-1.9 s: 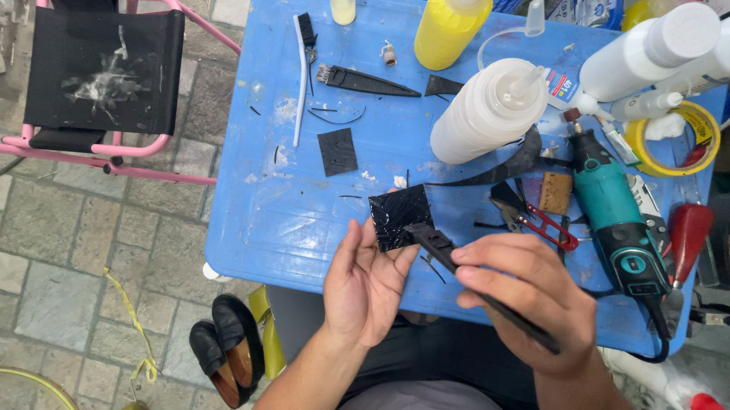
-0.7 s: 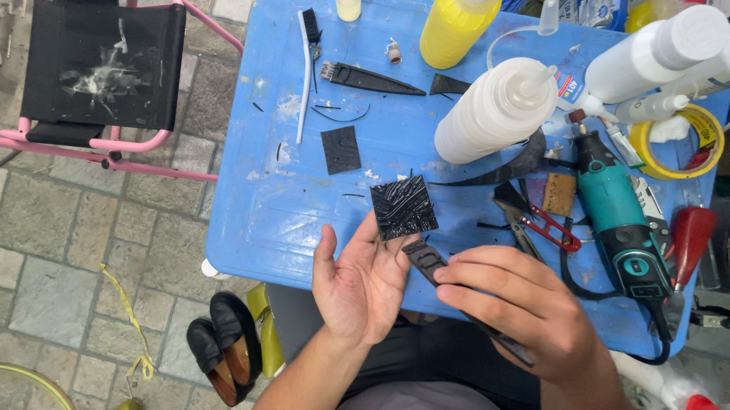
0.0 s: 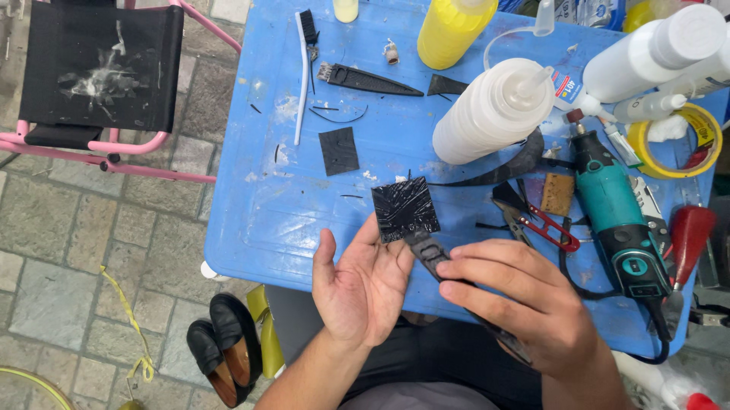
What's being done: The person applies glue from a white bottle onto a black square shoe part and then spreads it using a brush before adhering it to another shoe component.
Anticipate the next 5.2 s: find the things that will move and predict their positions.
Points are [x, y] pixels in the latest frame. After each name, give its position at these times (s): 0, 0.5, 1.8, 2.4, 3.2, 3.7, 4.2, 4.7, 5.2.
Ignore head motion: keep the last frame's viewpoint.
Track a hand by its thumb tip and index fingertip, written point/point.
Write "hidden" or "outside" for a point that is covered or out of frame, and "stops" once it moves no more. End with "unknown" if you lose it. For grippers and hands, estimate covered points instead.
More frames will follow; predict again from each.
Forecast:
black square rubber patch: [405, 208] [427, 242] [295, 211] stops
flat black glue brush: [462, 289] [523, 255] [332, 248] [512, 296] [619, 249] [607, 81] [567, 86] [587, 80] [587, 80]
left hand: [320, 227]/[402, 196] [341, 230]/[426, 215] [279, 318]/[282, 315] [306, 246]/[235, 209] [358, 283]/[336, 263] outside outside [506, 164]/[434, 58] [502, 29]/[513, 11]
right hand: [464, 299]/[455, 278] [475, 296]/[487, 223] [333, 265]/[353, 193] [517, 264]/[484, 255] [578, 253]/[570, 229] [564, 133]/[575, 97] [525, 149]/[523, 125] [501, 202]/[510, 171] [465, 133]/[519, 47]

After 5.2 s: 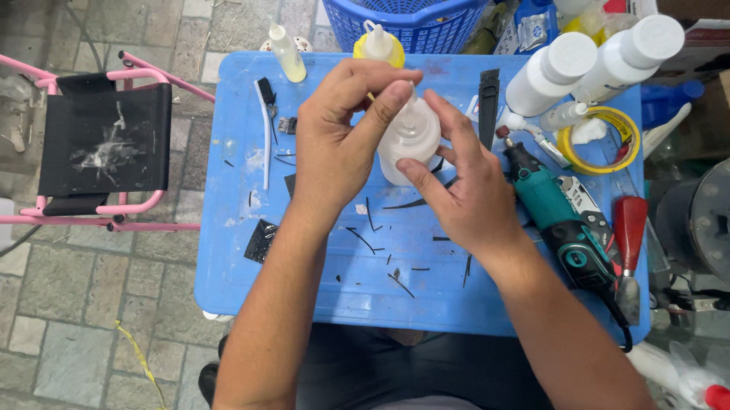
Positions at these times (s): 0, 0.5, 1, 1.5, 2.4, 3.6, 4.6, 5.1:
black square rubber patch: [290, 184] [290, 184] [296, 185] [302, 185] [225, 151] [245, 177] [312, 229] [396, 257]
white squeeze glue bottle: [408, 142] [408, 139] [424, 119] [452, 53] [458, 60] stops
left hand: [402, 86]/[411, 71] [407, 101]/[412, 88] [359, 139]/[354, 89] [305, 213]/[285, 155] [246, 176]/[193, 153] [231, 204]/[217, 201] [240, 229]/[236, 216] [356, 260]/[373, 254]
right hand: [400, 165]/[429, 93] [401, 158]/[426, 88] [413, 151]/[458, 67] [438, 66]/[493, 1] [488, 183]/[486, 163] [351, 211]/[344, 166] [311, 253]/[288, 181] [382, 283]/[413, 209]

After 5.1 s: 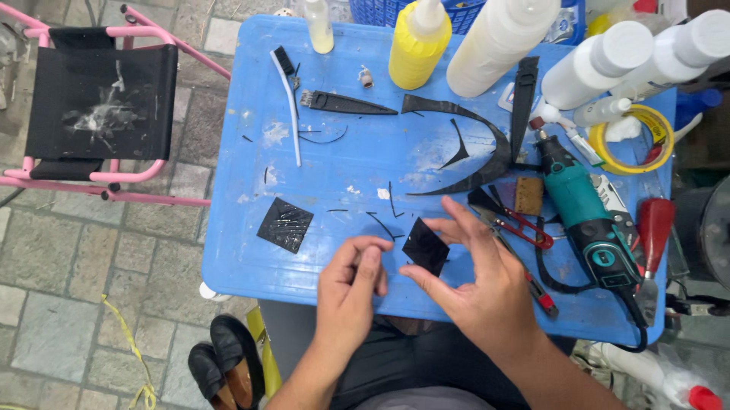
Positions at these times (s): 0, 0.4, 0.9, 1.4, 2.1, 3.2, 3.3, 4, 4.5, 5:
black square rubber patch: [425, 247] [401, 249] [393, 264] [392, 271] [386, 270] [406, 266] [406, 266] [386, 267] [357, 265] [356, 262]
white squeeze glue bottle: [498, 43] [498, 43] [498, 43] [498, 43] [504, 31] [560, 199] [556, 200] [565, 163] [484, 46] [485, 64]
left hand: [376, 248]/[391, 243] [352, 260]/[395, 224] [316, 252]/[388, 225] [357, 262]/[395, 235] [359, 268]/[390, 233] [378, 260]/[401, 235] [378, 260]/[400, 236] [358, 266]/[379, 240] [329, 264]/[350, 244] [327, 258]/[350, 242]
right hand: [406, 272]/[449, 197] [411, 280]/[431, 209] [550, 14]/[552, 12] outside/[574, 14] [539, 32]/[468, 34] [534, 245]/[534, 170] [530, 244]/[534, 170] [601, 191]/[560, 141] [519, 48]/[450, 42] [436, 147]/[423, 142]

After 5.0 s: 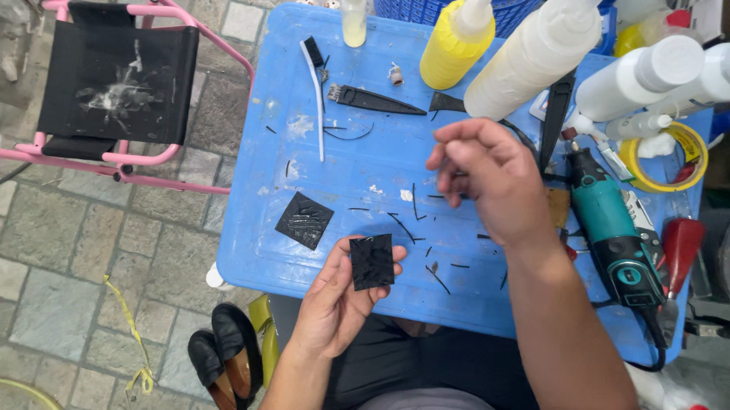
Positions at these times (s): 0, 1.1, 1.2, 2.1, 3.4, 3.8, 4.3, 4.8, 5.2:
black square rubber patch: [305, 220] [305, 220] [305, 220] [305, 220] [305, 220] [305, 220] [305, 220] [278, 190] [255, 166]
black square rubber patch: [372, 262] [411, 266] [414, 265] [417, 279] [253, 112] [272, 70] [279, 72] stops
flat black glue brush: [555, 116] [623, 182] [619, 213] [588, 200] [548, 227] [565, 226] [569, 224] [641, 176] [580, 98]
left hand: [343, 257]/[365, 241] [378, 253]/[406, 241] [382, 253]/[410, 241] [387, 268]/[411, 253] [196, 66]/[261, 97] [237, 18]/[258, 36] [302, 226]/[245, 191] [288, 206]/[238, 195] [275, 185]/[199, 161]
right hand: [462, 148]/[446, 142] [630, 195]/[650, 178] [638, 235]/[657, 209] [589, 197]/[625, 192] [569, 222]/[585, 208] [579, 224]/[597, 214] [582, 224]/[597, 220] [638, 188]/[653, 174] [542, 110]/[545, 81]

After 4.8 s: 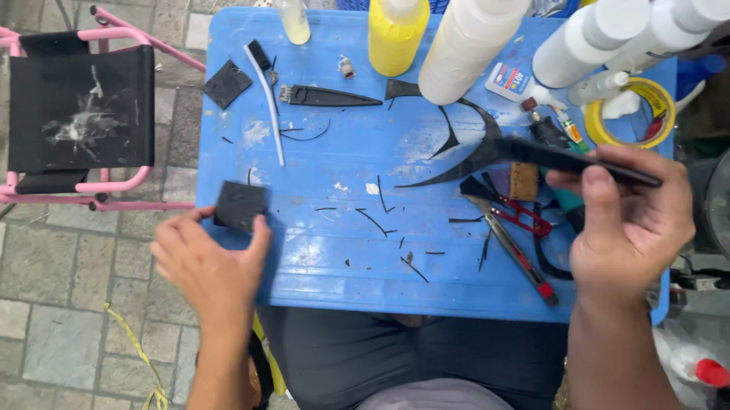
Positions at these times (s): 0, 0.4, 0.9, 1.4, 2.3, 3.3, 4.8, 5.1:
black square rubber patch: [241, 206] [210, 182] stops
flat black glue brush: [573, 163] [505, 83] [474, 106] stops
white squeeze glue bottle: [469, 46] [469, 46] [469, 46] [469, 46] [471, 45] [459, 59] stops
curved black rubber strip: [489, 148] [489, 148] [483, 153] [443, 162] [433, 198] [419, 245] [432, 252] [431, 253]
red-handled thread snips: [522, 218] [522, 218] [522, 218] [501, 211] [526, 28] [441, 280] [440, 269] [434, 269]
left hand: [260, 220]/[206, 215] [240, 201]/[159, 186] [433, 190]/[428, 180] [378, 201]/[376, 191] [391, 209]/[394, 201] [403, 261]/[388, 256] [420, 267]/[410, 265] [419, 265]/[409, 260]
right hand: [596, 169]/[610, 153] [496, 97]/[494, 67] [508, 252]/[512, 233] [506, 227]/[508, 201] [430, 59]/[480, 5] [453, 280]/[423, 282] [447, 268]/[430, 282] [446, 266]/[434, 283]

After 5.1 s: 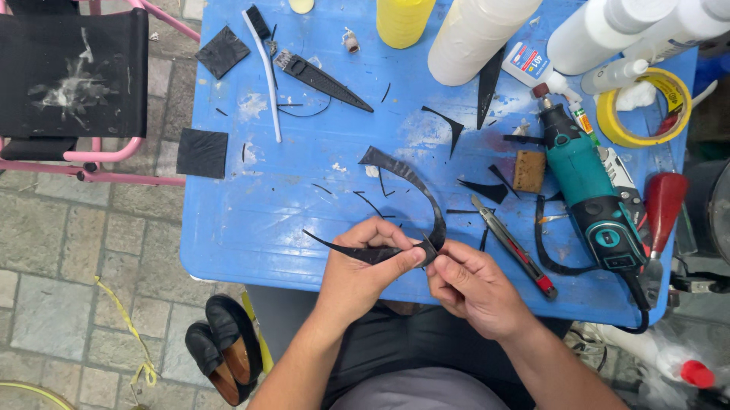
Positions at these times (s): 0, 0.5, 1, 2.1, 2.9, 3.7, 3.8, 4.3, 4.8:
curved black rubber strip: [432, 243] [437, 243] [439, 241] [380, 243] [418, 247] [421, 255] [419, 254] [414, 239] [418, 246]
left hand: [420, 254]/[409, 249] [417, 255]/[403, 245] [420, 250]/[407, 232] [417, 248]/[402, 225] [410, 259]/[413, 239] [409, 262]/[415, 245] [406, 258]/[413, 242] [406, 250]/[410, 231] [409, 256]/[412, 235]
right hand: [447, 257]/[433, 274] [440, 260]/[425, 274] [449, 254]/[434, 270] [457, 254]/[440, 271] [446, 253]/[426, 264] [451, 255]/[428, 268] [455, 257]/[427, 269] [446, 261]/[420, 268] [442, 259]/[421, 271]

